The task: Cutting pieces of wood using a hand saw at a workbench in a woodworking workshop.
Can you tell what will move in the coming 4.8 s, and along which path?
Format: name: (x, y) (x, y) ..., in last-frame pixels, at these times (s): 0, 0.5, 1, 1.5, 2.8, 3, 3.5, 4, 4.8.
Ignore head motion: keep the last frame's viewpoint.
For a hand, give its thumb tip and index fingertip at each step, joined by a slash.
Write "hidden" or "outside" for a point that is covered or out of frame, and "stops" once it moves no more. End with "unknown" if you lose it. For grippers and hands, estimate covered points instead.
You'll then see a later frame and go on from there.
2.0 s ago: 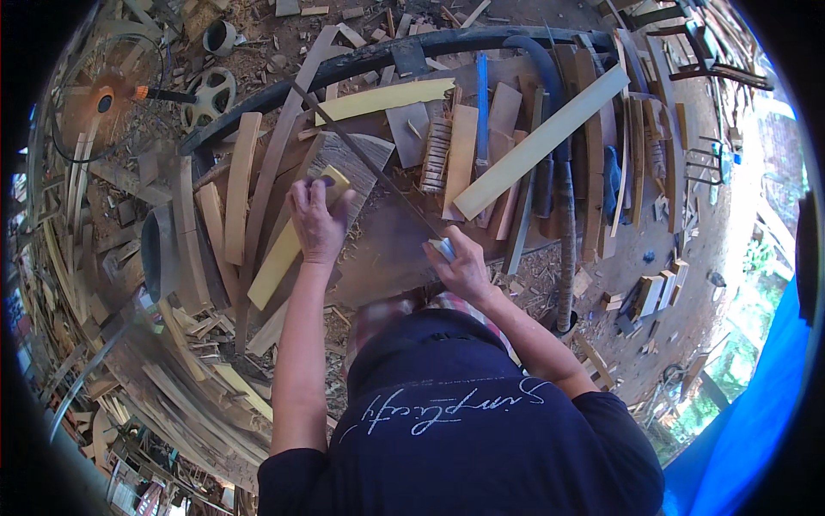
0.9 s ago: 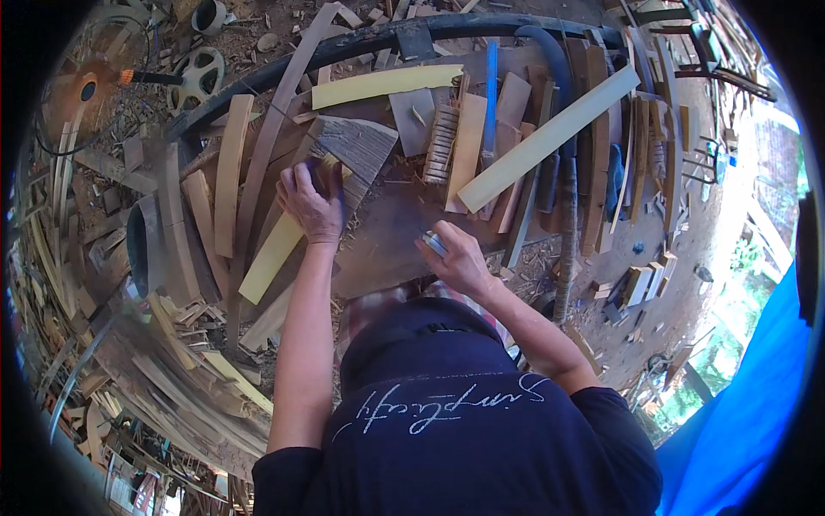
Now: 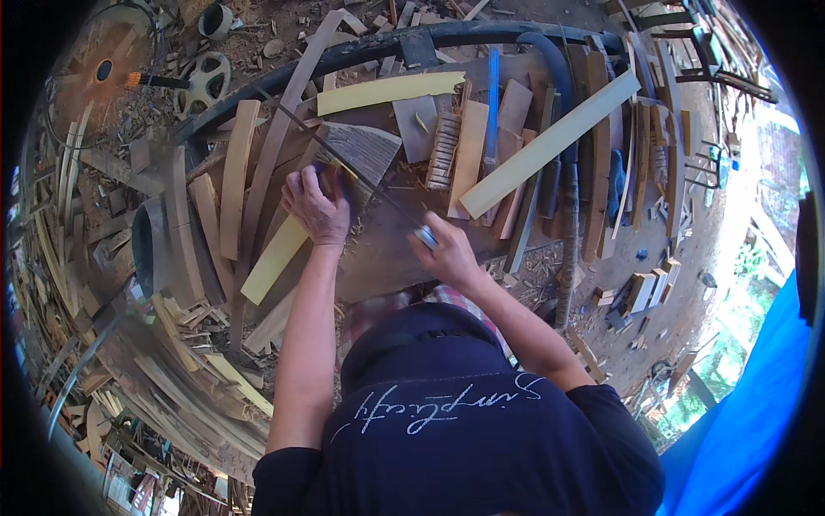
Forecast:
hand saw: (355, 173) (358, 172) (344, 154) (352, 162) (368, 180) (341, 145) (340, 147) (345, 150) (536, 169)
left hand: (338, 167)/(316, 169) (339, 164)/(320, 167) (340, 164)/(321, 167) (337, 166)/(319, 165) (328, 172)/(320, 164) (329, 172)/(321, 164) (330, 172)/(324, 165) (328, 170)/(322, 161) (363, 179)/(336, 157)
right hand: (412, 241)/(429, 235) (417, 248)/(434, 243) (399, 222)/(416, 215) (406, 236)/(423, 231) (422, 256)/(437, 249) (391, 211)/(406, 206) (384, 205)/(398, 194) (397, 220)/(409, 210) (527, 274)/(532, 274)

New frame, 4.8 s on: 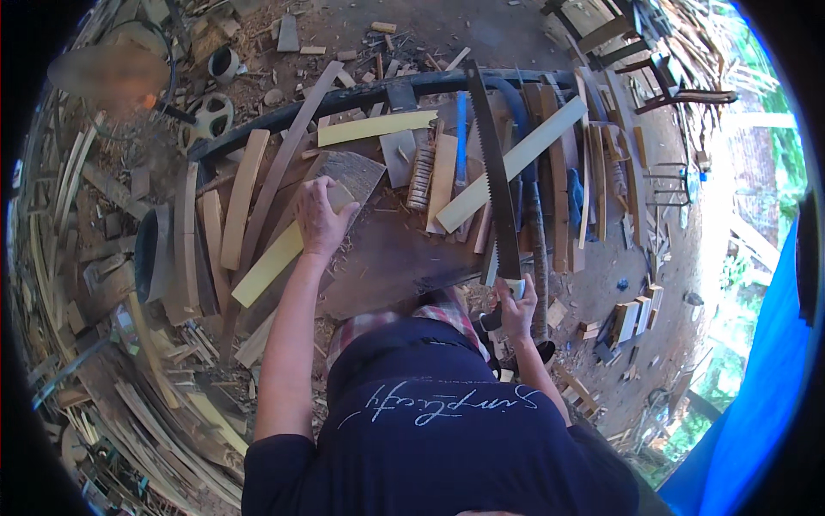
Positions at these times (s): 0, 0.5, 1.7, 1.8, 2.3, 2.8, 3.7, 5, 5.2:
hand saw: (498, 187) (576, 194) (581, 167) stops
short yellow wooden slat: (291, 244) (293, 244) (301, 248) (301, 248) (298, 247) (294, 245) (325, 208) (398, 206) (405, 191)
long pale yellow wooden slat: (514, 161) (514, 161) (514, 161) (514, 161) (517, 148) (618, 166) (633, 156) (630, 168) (630, 168)
left hand: (353, 202)/(332, 181) (347, 202)/(346, 191) (334, 230)/(314, 200) (331, 236)/(312, 206) (328, 236)/(312, 210) (330, 232)/(311, 206) (329, 149)/(319, 153) (373, 200)/(374, 202) (389, 235)/(385, 233)
right hand: (500, 281)/(504, 282) (553, 259)/(556, 266) (527, 200)/(538, 201) (495, 195)/(505, 204) (502, 200)/(501, 198) (594, 215)/(597, 228) (614, 198)/(628, 202) (432, 224)/(429, 230) (438, 212)/(434, 217)

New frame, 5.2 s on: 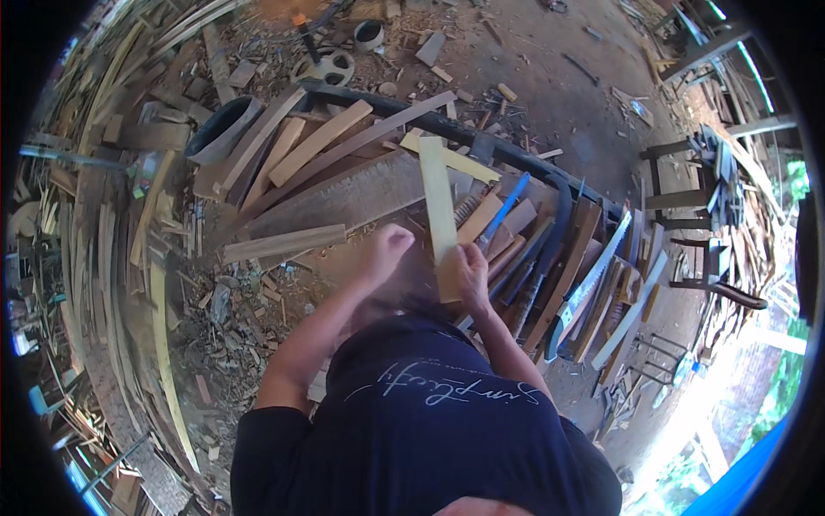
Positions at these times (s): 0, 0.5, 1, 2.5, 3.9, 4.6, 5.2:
short yellow wooden slat: (441, 217) (416, 221) (362, 227) (342, 222) (341, 217) stops
brown wooden batten: (285, 243) (280, 235) (357, 197) (289, 205) (266, 200) (289, 175) (277, 202)
left hand: (409, 239)/(406, 236) (298, 257)/(300, 227) (373, 216)/(361, 190) (363, 215)/(371, 197) (290, 241)/(273, 225) (286, 244)/(270, 230) (276, 229)/(277, 228)
right hand: (455, 248)/(449, 251) (410, 264)/(416, 251) (346, 254)/(355, 235) (415, 213)/(419, 204) (419, 212)/(425, 206) (417, 219)/(423, 211) (422, 213)/(423, 215)

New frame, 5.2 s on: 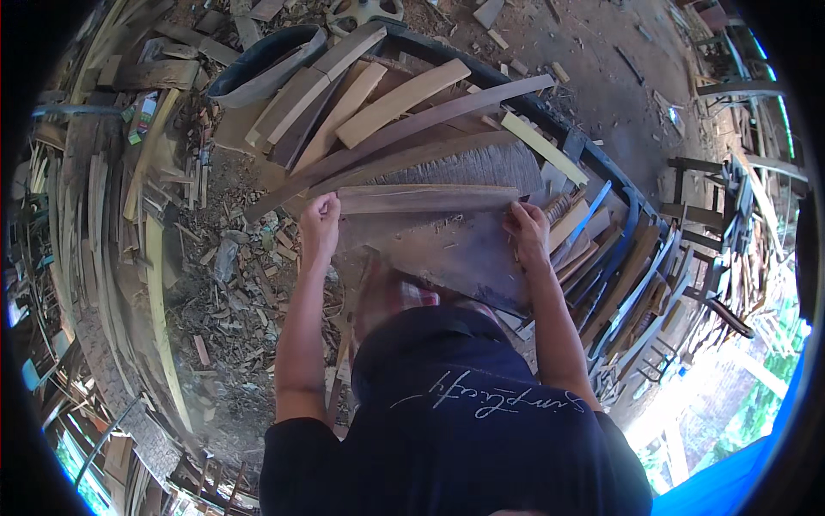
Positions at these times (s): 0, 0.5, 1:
short yellow wooden slat: (428, 191) (429, 181) (497, 205)
brown wooden batten: (428, 201) (427, 190) (492, 216)
left hand: (337, 199)/(333, 196) (331, 182)/(333, 181) (403, 176)/(408, 154)
right hand: (515, 203)/(512, 204) (522, 194)/(518, 196) (564, 253)/(558, 249)

